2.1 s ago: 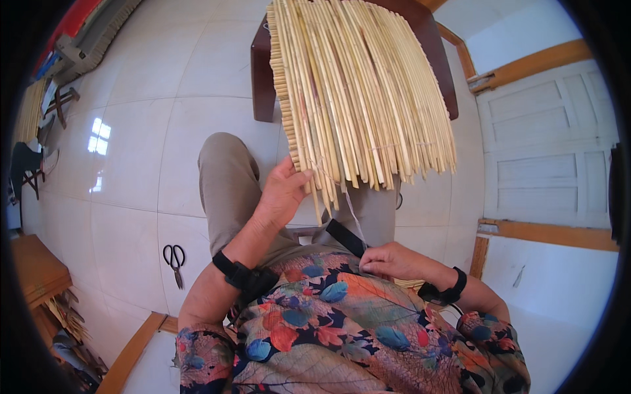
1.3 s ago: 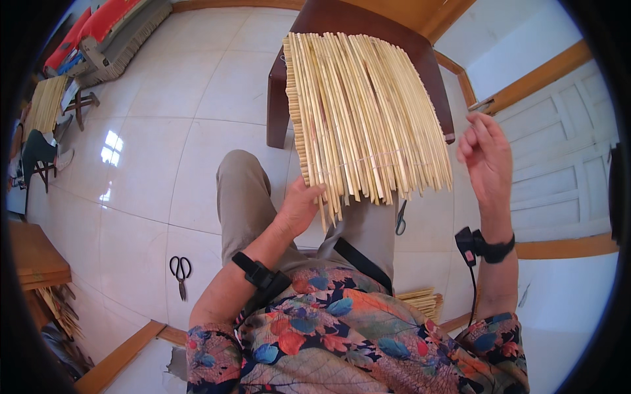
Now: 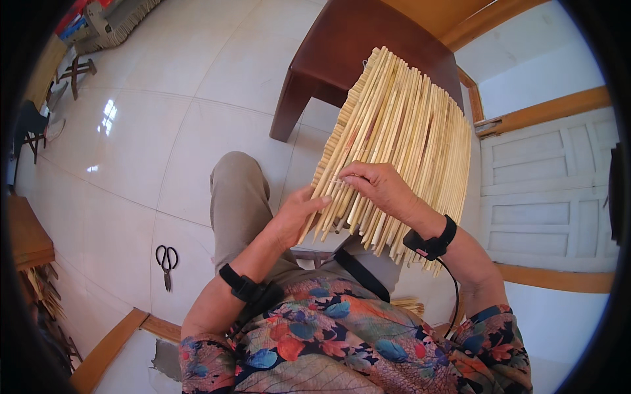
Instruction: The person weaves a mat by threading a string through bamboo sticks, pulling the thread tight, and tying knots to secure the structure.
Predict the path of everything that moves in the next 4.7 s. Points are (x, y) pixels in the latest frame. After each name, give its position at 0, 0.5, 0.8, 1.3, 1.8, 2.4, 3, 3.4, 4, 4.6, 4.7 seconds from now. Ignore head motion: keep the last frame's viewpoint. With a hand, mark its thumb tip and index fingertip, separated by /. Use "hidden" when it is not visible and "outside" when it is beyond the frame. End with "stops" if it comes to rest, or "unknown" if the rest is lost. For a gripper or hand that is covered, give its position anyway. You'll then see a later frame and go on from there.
bamboo stick mat: (399, 150) (393, 149) (391, 148) (389, 148) (389, 146) (389, 145) (389, 145) (387, 146) stops
left hand: (328, 196)/(335, 188) (325, 200)/(335, 195) (323, 198)/(336, 196) (326, 201)/(337, 198) (327, 201)/(337, 198) (328, 202)/(338, 199) (330, 203)/(339, 201) (329, 203)/(339, 199) (336, 202)/(344, 197) stops

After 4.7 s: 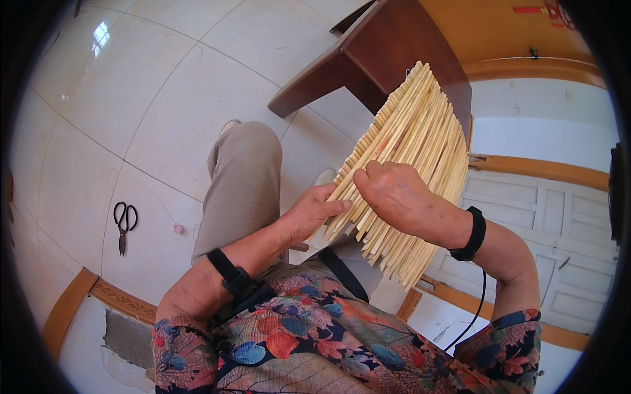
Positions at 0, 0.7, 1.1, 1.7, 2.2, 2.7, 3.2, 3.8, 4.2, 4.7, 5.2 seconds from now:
bamboo stick mat: (409, 163) (412, 162) (411, 163) (411, 162) (411, 163) (412, 164) (412, 163) (412, 162) (411, 161) (391, 163) (338, 166)
left hand: (351, 203)/(355, 200) (353, 205)/(358, 206) (353, 206)/(357, 205) (355, 209)/(359, 205) (353, 208)/(358, 203) (354, 208)/(358, 204) (354, 208)/(358, 204) (353, 210)/(357, 205) (352, 209)/(357, 206) (337, 207)/(340, 201) (263, 198)/(284, 172)
right hand: (374, 189)/(373, 185) (376, 191)/(374, 184) (376, 187)/(374, 181) (375, 186)/(373, 180) (374, 184)/(373, 179) (376, 185)/(375, 180) (376, 184)/(375, 180) (371, 183)/(373, 180) (371, 182)/(372, 179) (386, 163)/(382, 148) (374, 203)/(370, 170)

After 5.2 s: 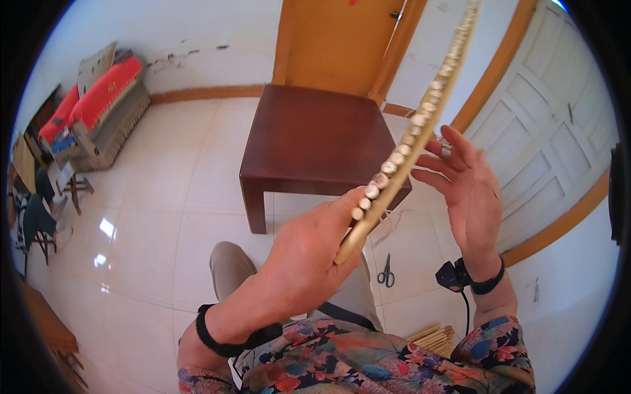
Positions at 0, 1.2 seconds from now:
bamboo stick mat: (418, 133) (341, 197)
left hand: (358, 243)/(363, 190) (226, 282)/(249, 285)
right hand: (479, 145)/(440, 128) (377, 234)/(361, 222)

